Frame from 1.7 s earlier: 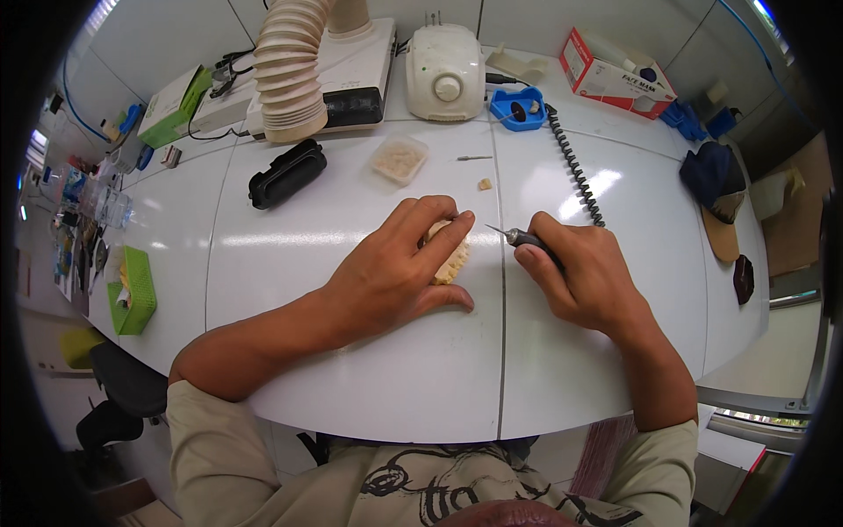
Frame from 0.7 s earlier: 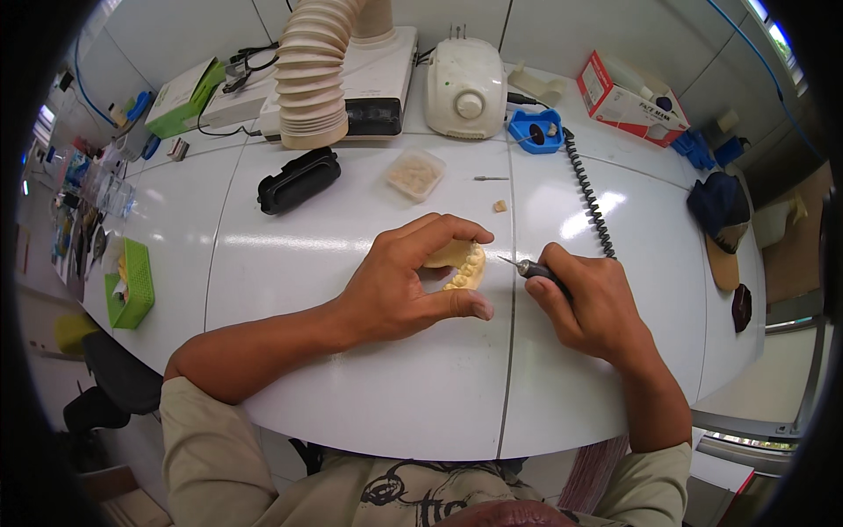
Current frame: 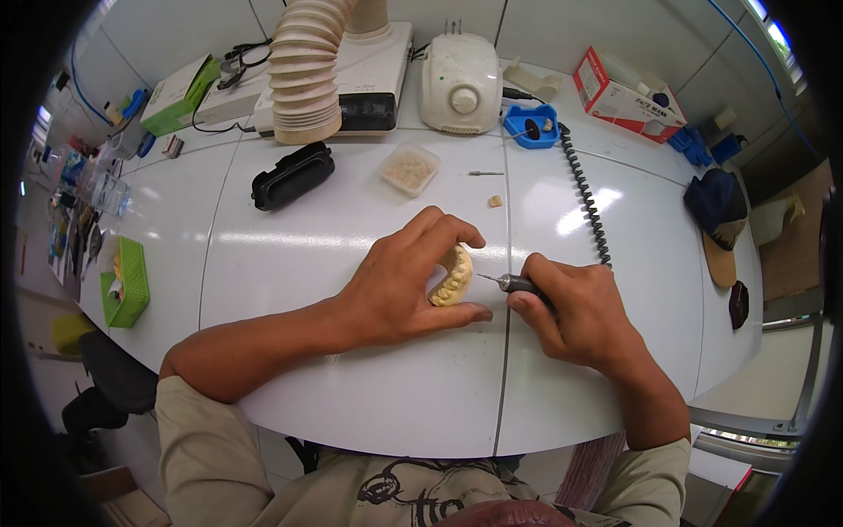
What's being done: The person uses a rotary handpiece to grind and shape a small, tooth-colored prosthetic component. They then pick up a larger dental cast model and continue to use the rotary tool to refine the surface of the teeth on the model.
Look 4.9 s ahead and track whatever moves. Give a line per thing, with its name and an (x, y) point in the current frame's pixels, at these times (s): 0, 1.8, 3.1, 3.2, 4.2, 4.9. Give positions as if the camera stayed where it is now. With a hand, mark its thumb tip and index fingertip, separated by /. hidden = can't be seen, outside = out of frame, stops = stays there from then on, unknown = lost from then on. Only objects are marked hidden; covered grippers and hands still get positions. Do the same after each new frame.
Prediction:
yellow dental cast model: (449, 273) hidden (447, 304) stops
dark rotary handpiece with coiled cord: (529, 289) (519, 303) stops
right hand: (507, 299)/(537, 292) (500, 316)/(530, 303) stops

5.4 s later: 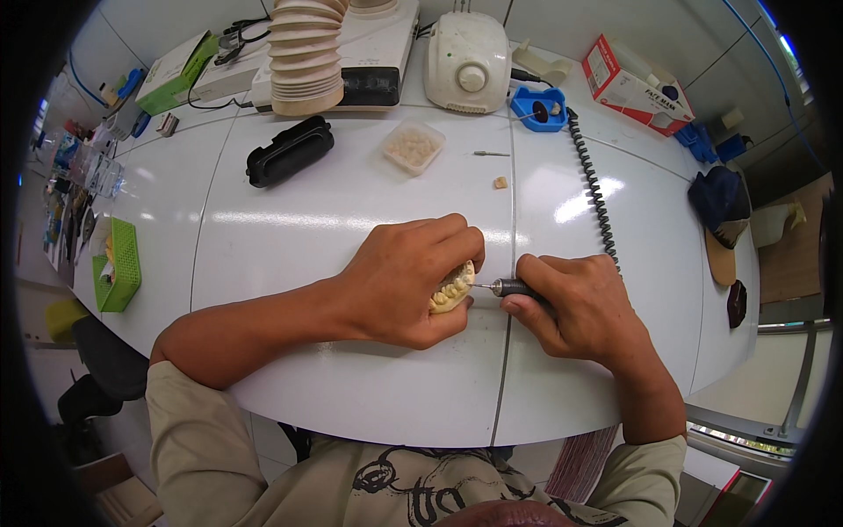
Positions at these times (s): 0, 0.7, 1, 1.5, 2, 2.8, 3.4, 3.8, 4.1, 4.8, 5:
yellow dental cast model: (449, 287) (448, 283) (450, 263) stops
dark rotary handpiece with coiled cord: (520, 289) (529, 284) (538, 274) (524, 277) stops
left hand: (454, 303)/(465, 269) (459, 301)/(468, 264) (462, 290)/(482, 249) (464, 285)/(475, 246) stops

